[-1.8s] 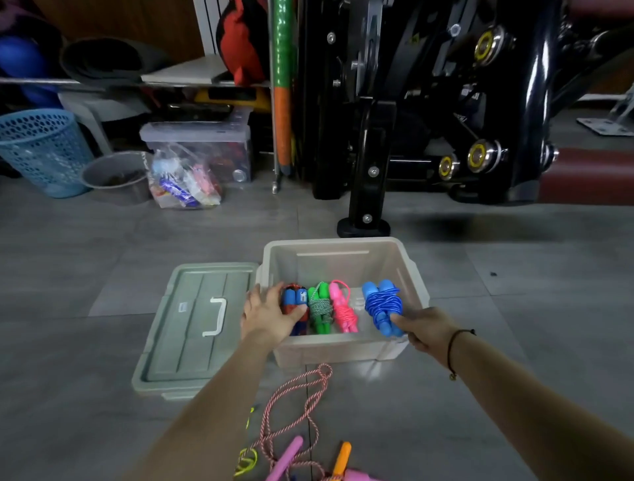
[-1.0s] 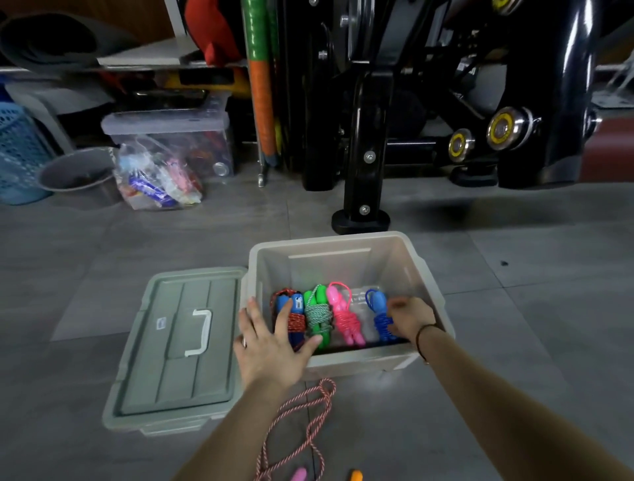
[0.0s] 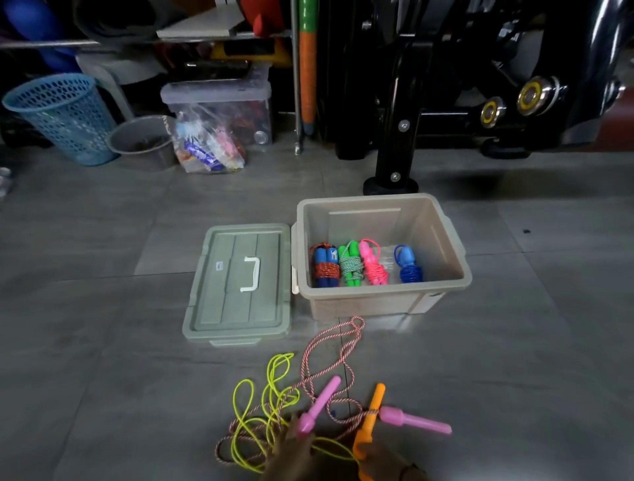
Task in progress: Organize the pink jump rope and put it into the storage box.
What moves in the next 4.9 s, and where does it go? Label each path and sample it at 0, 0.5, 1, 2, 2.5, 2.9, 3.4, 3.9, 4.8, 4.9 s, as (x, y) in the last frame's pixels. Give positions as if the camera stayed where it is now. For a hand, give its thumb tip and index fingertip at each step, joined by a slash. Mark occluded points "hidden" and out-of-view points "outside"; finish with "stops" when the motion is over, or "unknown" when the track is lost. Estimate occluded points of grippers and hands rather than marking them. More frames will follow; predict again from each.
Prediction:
pink jump rope with striped cord: (330, 381) (329, 383) (351, 400) (403, 244) (364, 273) (388, 345) (357, 300) (342, 307) (290, 245) (298, 254)
right hand: (328, 476)/outside (386, 375)/(388, 366) (384, 397)/(383, 399) (468, 320)/(420, 309) (440, 433)/(360, 321) (522, 311)/(436, 312) (584, 279)/(551, 275) (333, 477)/(348, 423) (348, 435)/outside (327, 473)/outside

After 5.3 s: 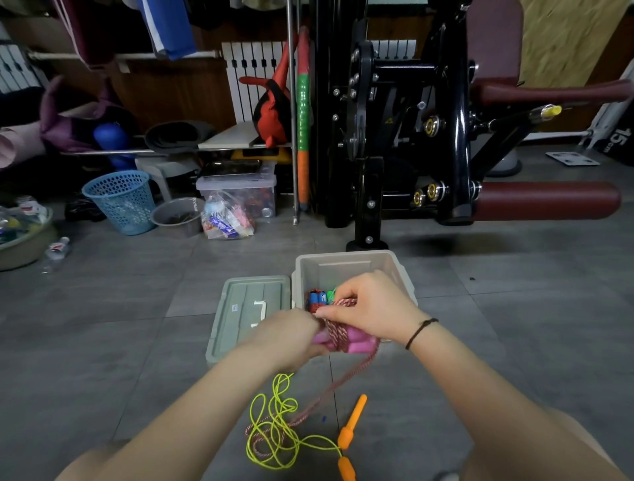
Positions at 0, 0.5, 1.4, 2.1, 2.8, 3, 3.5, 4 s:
pink jump rope with striped cord: (339, 335) (307, 266) (362, 336) (312, 272) (324, 272) (263, 240) (335, 312) (323, 289)
left hand: (327, 344)/(315, 328) (307, 285)/(301, 296) (349, 343)/(341, 335) (298, 265)/(291, 262) (263, 250)/(283, 277) (215, 247)/(233, 260) (310, 273)/(298, 276) (252, 254)/(264, 289)
right hand: (313, 309)/(344, 319) (337, 288)/(349, 309) (337, 287)/(353, 297) (320, 318)/(318, 326) (362, 265)/(366, 285) (331, 280)/(330, 302) (343, 260)/(347, 278) (350, 266)/(352, 281)

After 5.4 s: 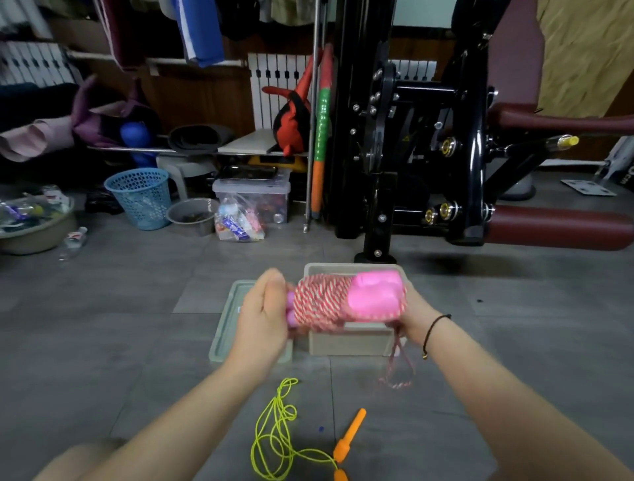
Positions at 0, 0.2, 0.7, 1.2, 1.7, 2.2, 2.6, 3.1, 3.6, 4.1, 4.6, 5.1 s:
pink jump rope with striped cord: (332, 300) (270, 249) (317, 311) (316, 280) (311, 299) (374, 375) (333, 248) (338, 263) (319, 252) (309, 247) (295, 236) (352, 249)
left hand: (278, 273)/(285, 298) (221, 248)/(236, 258) (308, 278)/(298, 281) (269, 269)/(274, 289) (277, 267)/(272, 273) (342, 301)/(342, 331) (299, 256)/(316, 265) (322, 271)/(329, 266) (324, 269)/(331, 270) (331, 267)/(304, 267) (326, 262)/(293, 266) (342, 278)/(330, 265)
right hand: (366, 286)/(364, 298) (311, 318)/(306, 334) (305, 319)/(326, 320) (342, 289)/(337, 300) (302, 336)/(314, 330) (364, 305)/(370, 305) (332, 286)/(339, 273) (327, 313)/(317, 303) (349, 283)/(353, 293) (333, 289)/(327, 295) (328, 289)/(332, 290) (352, 286)/(348, 279)

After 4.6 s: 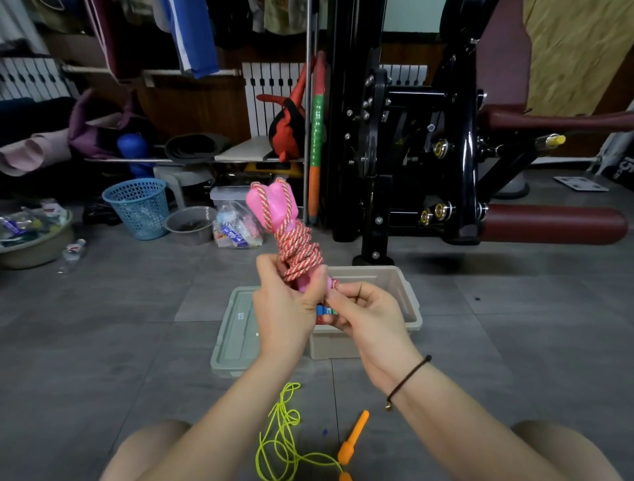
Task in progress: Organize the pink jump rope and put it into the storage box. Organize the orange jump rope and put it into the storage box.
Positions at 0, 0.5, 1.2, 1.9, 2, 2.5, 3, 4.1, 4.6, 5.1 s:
pink jump rope with striped cord: (292, 241) (348, 252) (357, 297) (348, 297) (346, 297) (351, 302) (355, 302) (407, 302) (373, 304) (371, 310)
left hand: (323, 265)/(292, 270) (340, 280)/(327, 267) (312, 278)/(331, 291) (312, 273)/(314, 299) (308, 278)/(317, 301) (315, 281)/(310, 316) (318, 286)/(312, 301) (345, 297)/(339, 294) (333, 320)/(328, 316) (334, 318)/(329, 309)
right hand: (326, 291)/(330, 292) (349, 288)/(345, 280) (389, 262)/(377, 276) (393, 268)/(380, 297) (394, 265)/(384, 295) (395, 256)/(383, 285) (393, 259)/(376, 281) (405, 318)/(405, 310) (375, 312)/(375, 309) (373, 304)/(376, 308)

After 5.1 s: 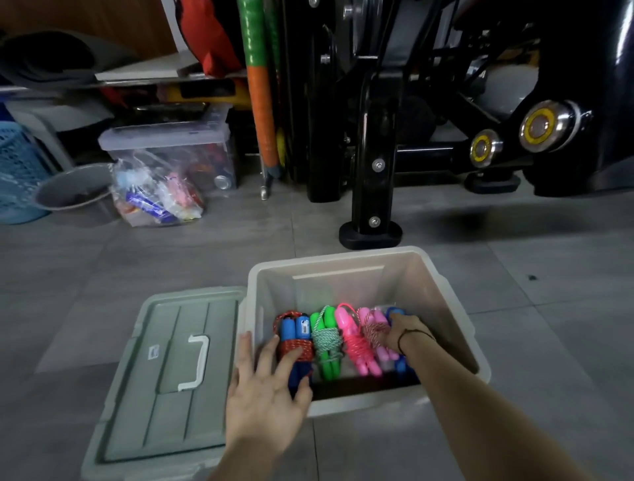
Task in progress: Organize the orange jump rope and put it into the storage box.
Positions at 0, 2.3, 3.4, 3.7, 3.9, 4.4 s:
pink jump rope with striped cord: (377, 333) hidden hidden hidden hidden outside

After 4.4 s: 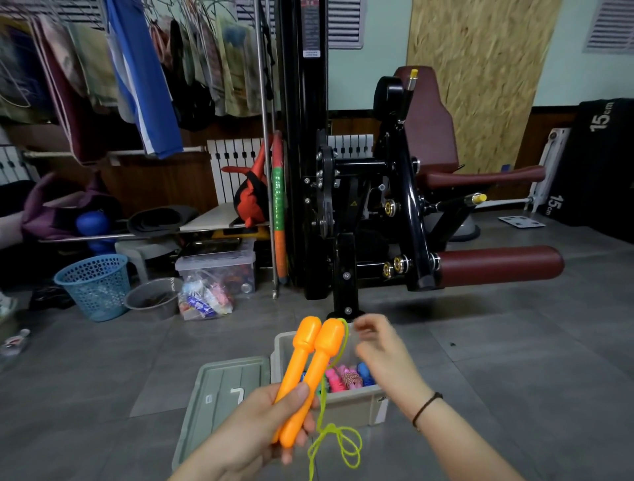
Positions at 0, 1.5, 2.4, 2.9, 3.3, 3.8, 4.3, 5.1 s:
orange jump rope with yellow cord: (308, 375) (316, 416) (238, 332) (248, 320) (231, 290) (306, 351) (242, 312) (278, 366)
left hand: (318, 397)/(318, 408) (304, 432)/(287, 436) (244, 344)/(266, 354) (249, 331)/(269, 348) (227, 334)/(256, 331) (315, 364)/(311, 383) (245, 333)/(255, 343) (274, 373)/(277, 397)
right hand: (356, 344)/(352, 329) (307, 368)/(321, 381) (283, 376)/(282, 400) (297, 394)/(296, 408) (369, 396)/(360, 384) (312, 359)/(314, 373) (335, 415)/(334, 377) (288, 343)/(259, 370)

